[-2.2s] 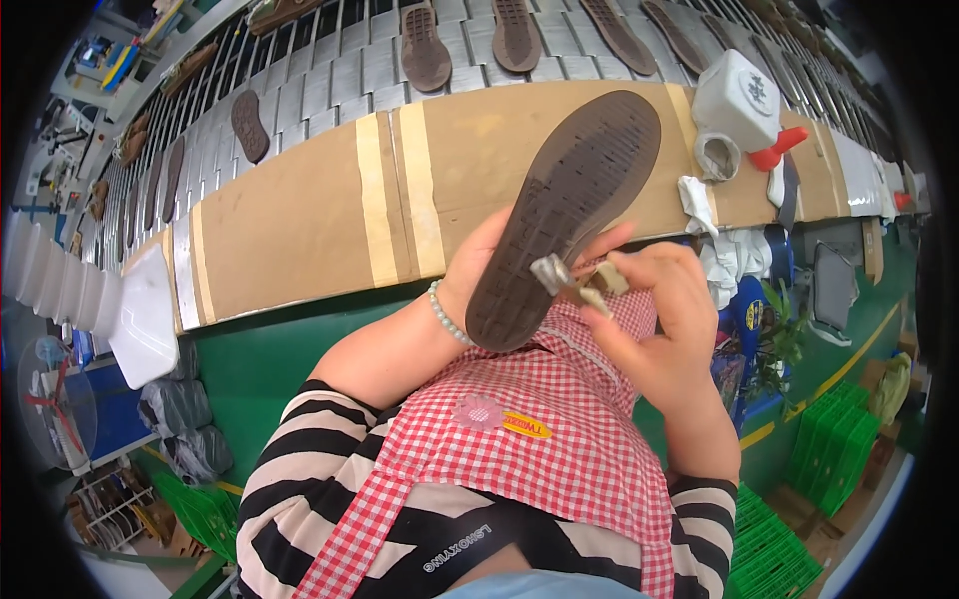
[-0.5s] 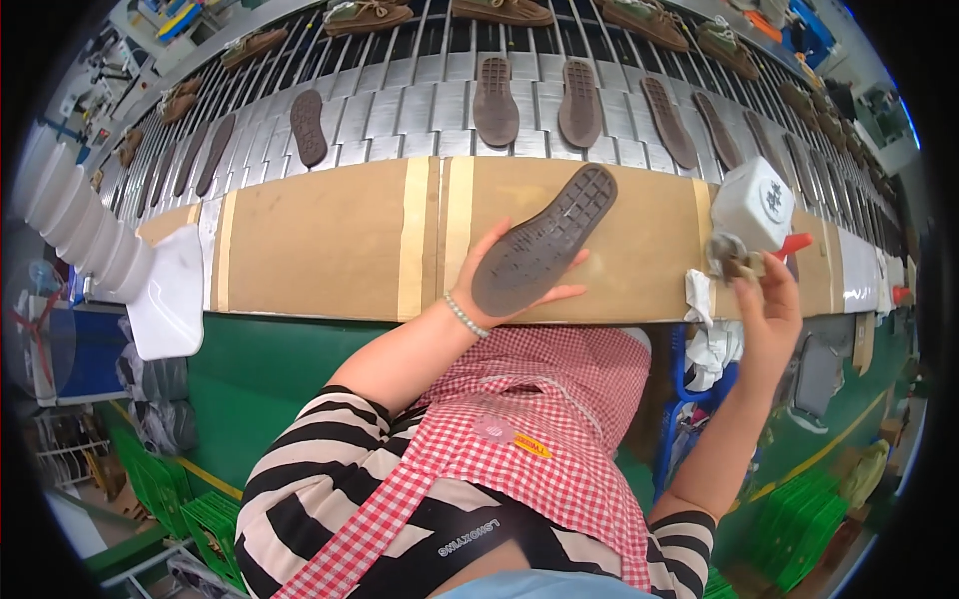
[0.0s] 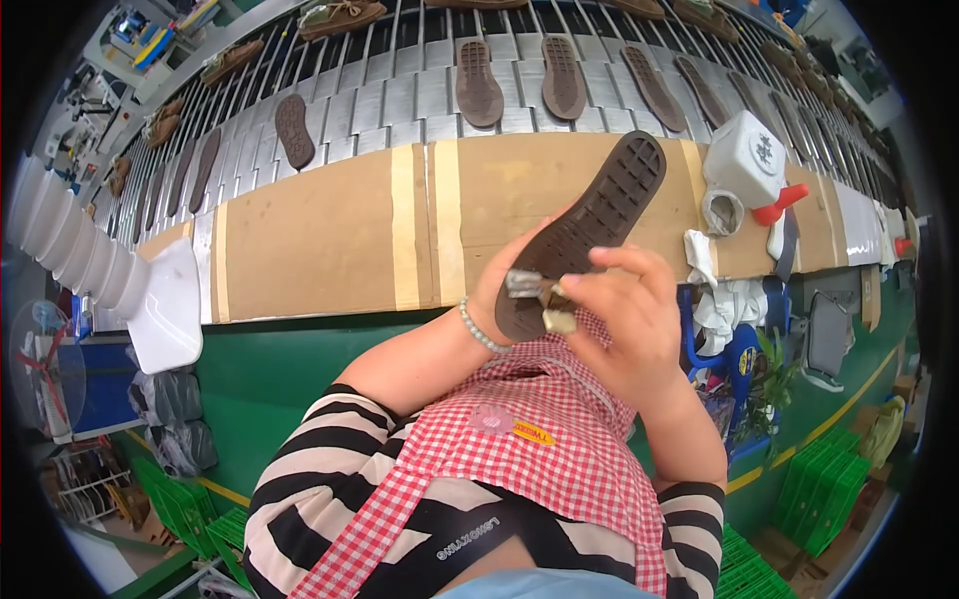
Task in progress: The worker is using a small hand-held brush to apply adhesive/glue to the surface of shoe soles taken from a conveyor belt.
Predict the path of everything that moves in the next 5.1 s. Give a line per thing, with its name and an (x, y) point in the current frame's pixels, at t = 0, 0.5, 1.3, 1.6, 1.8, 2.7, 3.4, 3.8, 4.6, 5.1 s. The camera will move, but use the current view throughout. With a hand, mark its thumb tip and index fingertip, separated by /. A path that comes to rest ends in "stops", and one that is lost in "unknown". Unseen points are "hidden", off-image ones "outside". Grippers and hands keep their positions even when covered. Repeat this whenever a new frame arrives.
small glue brush: (545, 292) (539, 310) (554, 316) (606, 307) (561, 323) (665, 235) (675, 259) (763, 266) (733, 210) (713, 212)
brown shoe sole: (581, 237) (584, 245) (593, 265) (574, 235) (569, 219) (524, 201) (406, 90) stops
brown shoe sole: (294, 130) (294, 130) (294, 130) (294, 130) (294, 130) (294, 130) (300, 109) (327, 97) (488, 211) (535, 229)
left hand: (551, 218)/(599, 208) (552, 225)/(597, 223) (567, 241)/(615, 242) (543, 210)/(602, 207) (537, 202)/(597, 193) (471, 179)/(532, 169) (326, 125)/(307, 122) (303, 105)/(346, 70) (451, 193)/(505, 183) (519, 209)/(571, 209)
right hand: (578, 320)/(570, 285) (583, 333)/(568, 299) (595, 347)/(578, 330) (620, 341)/(645, 290) (580, 346)/(602, 301) (673, 265)/(703, 225) (684, 281)/(708, 243) (762, 285)/(781, 260) (735, 221)/(748, 203) (719, 243)/(738, 200)

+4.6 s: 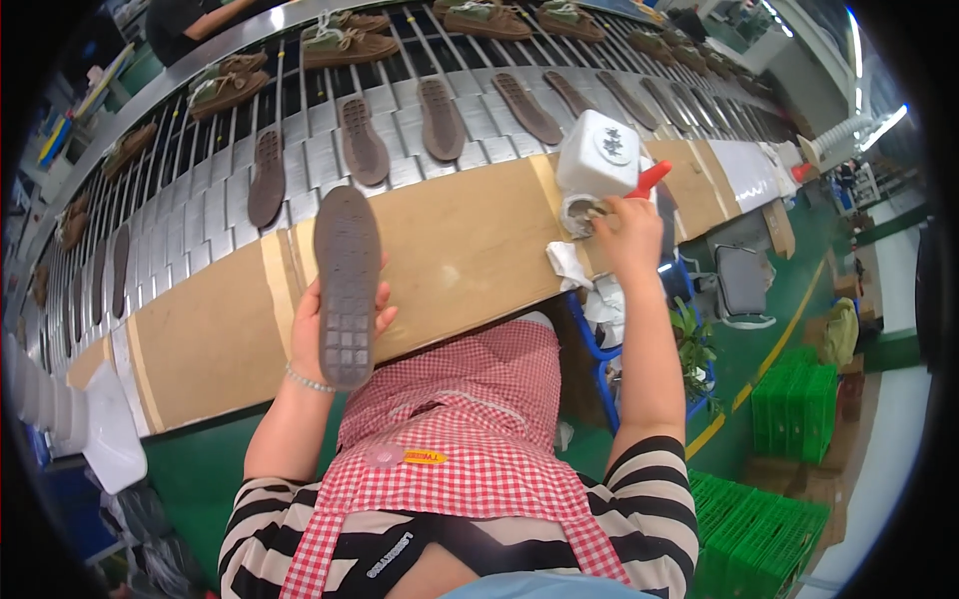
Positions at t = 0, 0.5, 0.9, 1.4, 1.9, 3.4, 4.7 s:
small glue brush: (596, 211) (558, 225) (434, 279) (415, 348) (398, 389) (463, 324) (639, 230)
brown shoe sole: (346, 285) (402, 288) (423, 305) (424, 298) (427, 298) (419, 299) (400, 282)
left hand: (323, 270)/(366, 250) (382, 271)/(430, 259) (398, 290)/(449, 280) (400, 288)/(446, 277) (406, 286)/(453, 270) (392, 291)/(444, 276) (352, 265)/(402, 251)
right hand: (600, 220)/(610, 200) (571, 251)/(580, 206) (481, 299)/(452, 263) (461, 357)/(432, 328) (444, 398)/(411, 376) (480, 347)/(492, 307) (643, 245)/(654, 226)

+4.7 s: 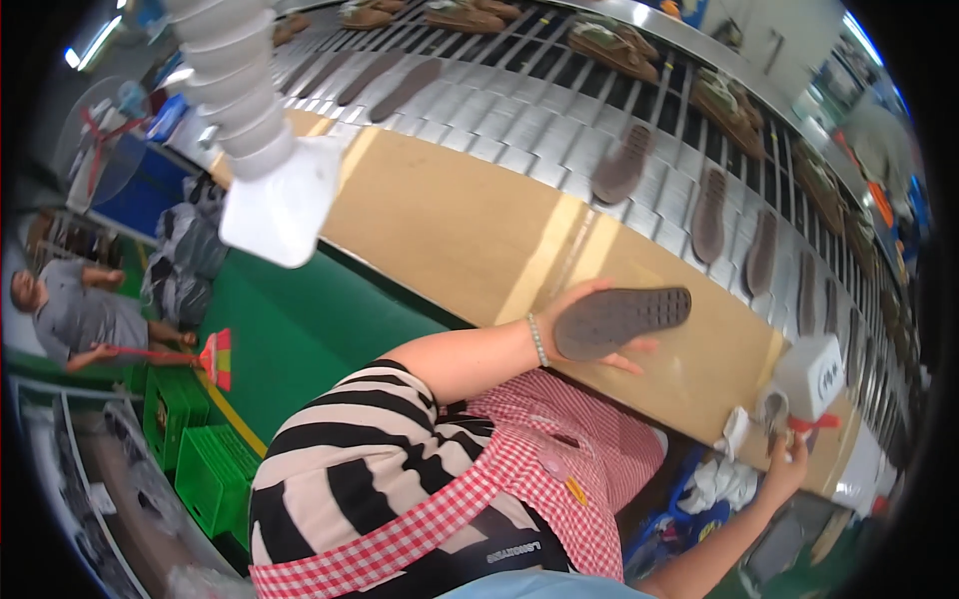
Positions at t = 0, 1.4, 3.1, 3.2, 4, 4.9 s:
small glue brush: (781, 430) (600, 405) (709, 404) (706, 412) (722, 384) (780, 417)
brown shoe sole: (619, 319) (659, 368) (606, 299) (600, 283) (595, 156) (595, 156)
brown shoe sole: (406, 90) (406, 90) (406, 90) (406, 90) (416, 94) (616, 200)
left hand: (620, 280)/(658, 304) (649, 333)/(683, 354) (587, 251)/(640, 269) (580, 239)/(633, 255) (410, 117)/(393, 101) (563, 177)/(622, 196)
right hand: (775, 442)/(790, 436) (619, 439)/(618, 414) (706, 433)/(742, 412) (704, 435)/(739, 414) (720, 401)/(747, 382) (781, 424)/(797, 416)

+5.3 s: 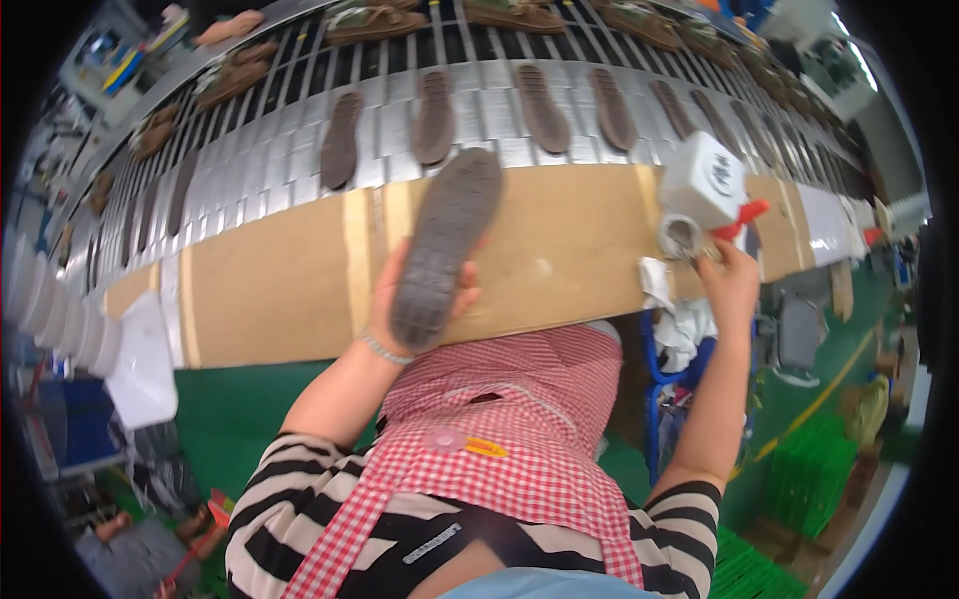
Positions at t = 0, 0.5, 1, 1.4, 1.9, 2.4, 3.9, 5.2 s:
small glue brush: (695, 247) (561, 268) (500, 297) (488, 324) (510, 356) (523, 346) (654, 302) (542, 304)
brown shoe sole: (445, 246) (509, 293) (503, 264) (504, 262) (521, 292) (509, 257) (454, 299) (511, 267)
left hand: (401, 236)/(458, 224) (476, 279)/(529, 275) (474, 264)/(523, 262) (486, 254)/(527, 256) (509, 269)/(552, 272) (482, 237)/(540, 230) (477, 251)/(513, 233) (478, 256)/(533, 244)
right hand: (701, 260)/(718, 243) (601, 297)/(603, 254) (541, 320)/(525, 285) (528, 344)/(511, 314) (550, 386)/(529, 370) (539, 371)/(559, 327) (672, 312)/(697, 277) (565, 317)/(582, 282)

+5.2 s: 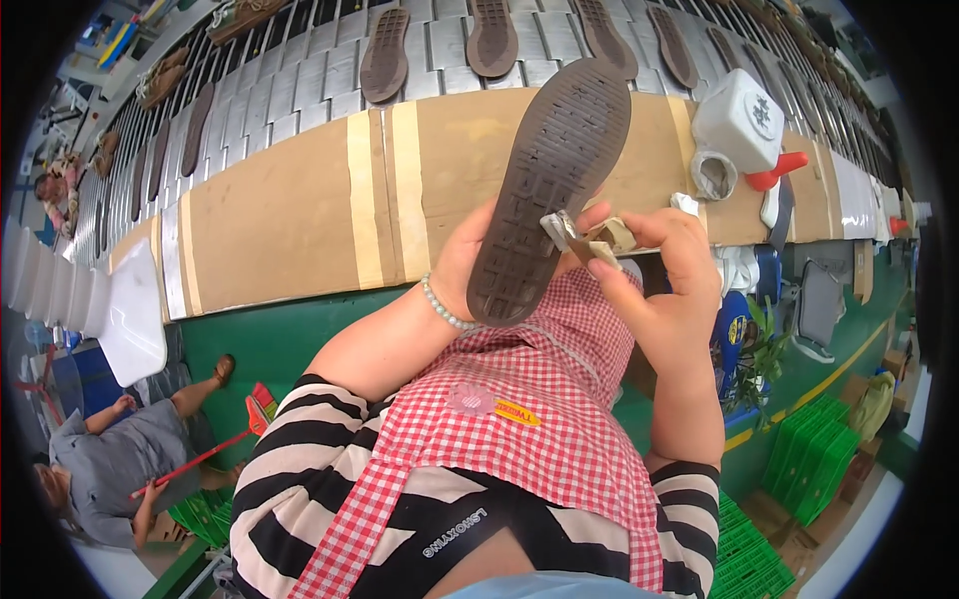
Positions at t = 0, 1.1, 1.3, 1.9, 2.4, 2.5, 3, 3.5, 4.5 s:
small glue brush: (581, 241) (749, 196) (761, 190) (637, 240) (538, 245) (502, 277) (467, 317) (449, 343) (469, 338)
brown shoe sole: (548, 190) (497, 217) (518, 206) (515, 218) (524, 230) (524, 227) (518, 228) (519, 230) (520, 247)
left hand: (506, 179)/(572, 169) (434, 195)/(493, 176) (458, 187)/(515, 173) (476, 197)/(535, 186) (484, 214)/(551, 202) (477, 214)/(540, 202) (471, 206)/(543, 203) (490, 205)/(549, 208) (487, 224)/(538, 219)
right hand: (607, 259)/(631, 220) (755, 200)/(768, 184) (777, 191)/(784, 181) (651, 278)/(685, 220) (566, 286)/(568, 235) (543, 308)/(535, 267) (513, 344)/(500, 308) (501, 362)/(477, 328) (511, 381)/(488, 363)

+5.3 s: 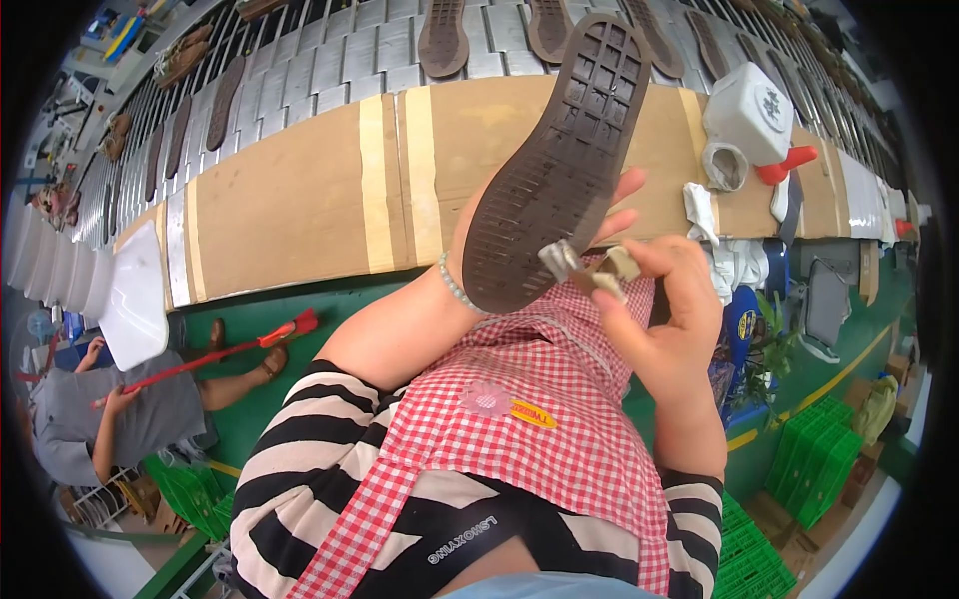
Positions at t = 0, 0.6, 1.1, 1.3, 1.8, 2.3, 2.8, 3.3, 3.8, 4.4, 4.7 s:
small glue brush: (590, 271) (661, 207) (657, 201) (694, 205) (637, 209) (578, 200) (476, 163) (484, 173) (478, 161) (622, 229) (625, 229)
brown shoe sole: (556, 169) (569, 187) (586, 182) (566, 181) (428, 133) (320, 59) stops
brown shoe sole: (225, 102) (225, 102) (225, 102) (225, 102) (225, 102) (225, 102) (225, 102) (241, 84) (205, 83) (176, 328) (153, 365)
left hand: (533, 150)/(600, 146) (580, 201)/(622, 182) (547, 155)/(592, 160) (522, 144)/(568, 151) (376, 112)/(420, 94) (269, 77)/(269, 78) (267, 104)/(257, 100) (256, 114)/(240, 111) (212, 115)/(247, 86) (169, 319)/(213, 277) (142, 350)/(182, 299)
right hand: (606, 294)/(632, 250) (674, 236)/(703, 195) (681, 220)/(695, 185) (711, 225)/(726, 186) (644, 239)/(670, 197) (591, 225)/(607, 179) (483, 182)/(490, 147) (490, 190)/(498, 154) (482, 177)/(490, 146) (640, 250)/(638, 218) (642, 254)/(642, 214)

